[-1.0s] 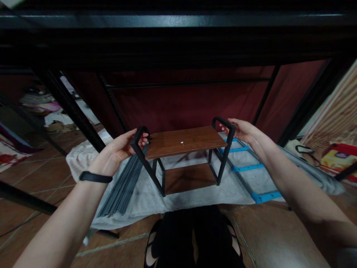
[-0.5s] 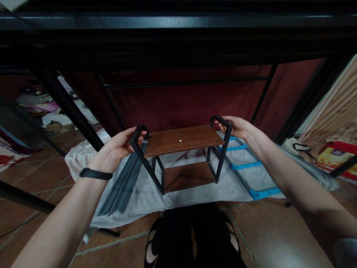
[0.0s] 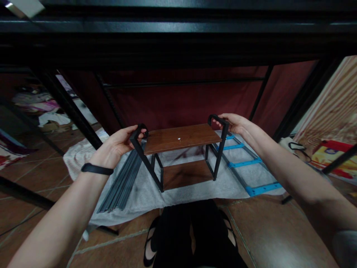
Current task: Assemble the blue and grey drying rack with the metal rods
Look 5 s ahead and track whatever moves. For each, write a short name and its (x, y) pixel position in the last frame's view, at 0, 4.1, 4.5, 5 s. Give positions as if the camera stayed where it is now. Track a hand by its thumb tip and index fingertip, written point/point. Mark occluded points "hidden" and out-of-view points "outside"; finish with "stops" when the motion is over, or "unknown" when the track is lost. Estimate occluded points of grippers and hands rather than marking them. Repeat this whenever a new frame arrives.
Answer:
wooden two-tier shelf with black handles: (181, 150) (286, 213) (286, 216) (286, 217)
left hand: (138, 129)/(142, 128) (279, 224)/(274, 220) (280, 226)/(274, 224) (275, 225)/(270, 222)
right hand: (218, 118)/(214, 118) (318, 203)/(317, 203) (321, 204)/(318, 200) (322, 206)/(328, 200)

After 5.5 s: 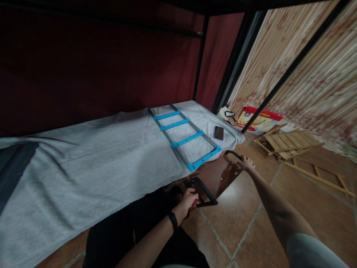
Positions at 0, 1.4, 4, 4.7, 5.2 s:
wooden two-tier shelf with black handles: (218, 179) (208, 181) stops
blue and grey ladder-shaped rack frame: (182, 136) (183, 136) (137, 163) stops
left hand: (198, 194)/(195, 192) (156, 191)/(156, 197) outside/(6, 226) outside unknown
right hand: (238, 161)/(241, 156) (220, 146)/(221, 143) (156, 168)/(161, 171) (153, 170)/(160, 173) (158, 168)/(161, 171)

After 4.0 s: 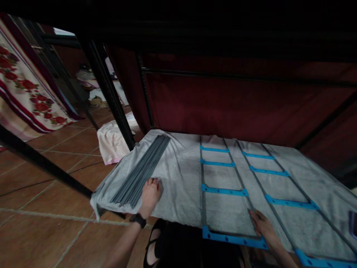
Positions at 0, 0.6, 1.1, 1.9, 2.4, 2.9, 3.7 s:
grey metal rod: hidden hidden hidden (188, 130) (193, 113) (185, 104) (170, 111)
left hand: (158, 185)/(160, 182) (144, 183)/(146, 182) unknown

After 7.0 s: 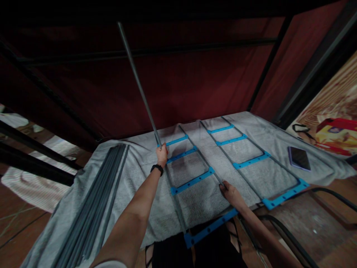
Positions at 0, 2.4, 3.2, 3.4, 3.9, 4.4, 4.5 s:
grey metal rod: hidden hidden hidden hidden (105, 189) (100, 170) (98, 162)

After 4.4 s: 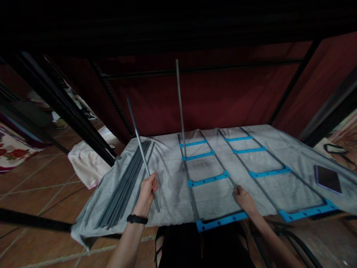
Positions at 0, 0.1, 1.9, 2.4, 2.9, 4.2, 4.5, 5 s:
grey metal rod: (181, 109) (181, 109) (181, 109) (181, 109) (181, 109) (171, 108) (171, 108) (185, 109)
grey metal rod: (143, 154) (143, 147) hidden (180, 109) (180, 95) (181, 101) stops

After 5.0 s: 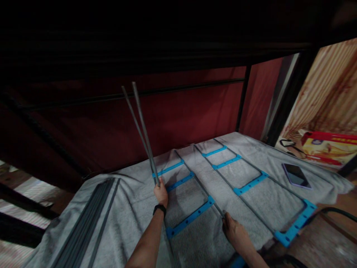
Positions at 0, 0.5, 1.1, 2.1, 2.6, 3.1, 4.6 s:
blue and grey ladder-shaped rack frame: (189, 211) (189, 211) (193, 210) (193, 210) (193, 209) (193, 208) (233, 202)
grey metal rod: (147, 137) (123, 144) (81, 176) (117, 140) (127, 155) (137, 171) (135, 257)
grey metal rod: (137, 128) (137, 128) (137, 128) (137, 128) (137, 128) (137, 128) (150, 175)
left hand: (161, 178)/(164, 187) (158, 177)/(162, 187) (169, 212)/(172, 228) (177, 217)/(177, 225) unknown

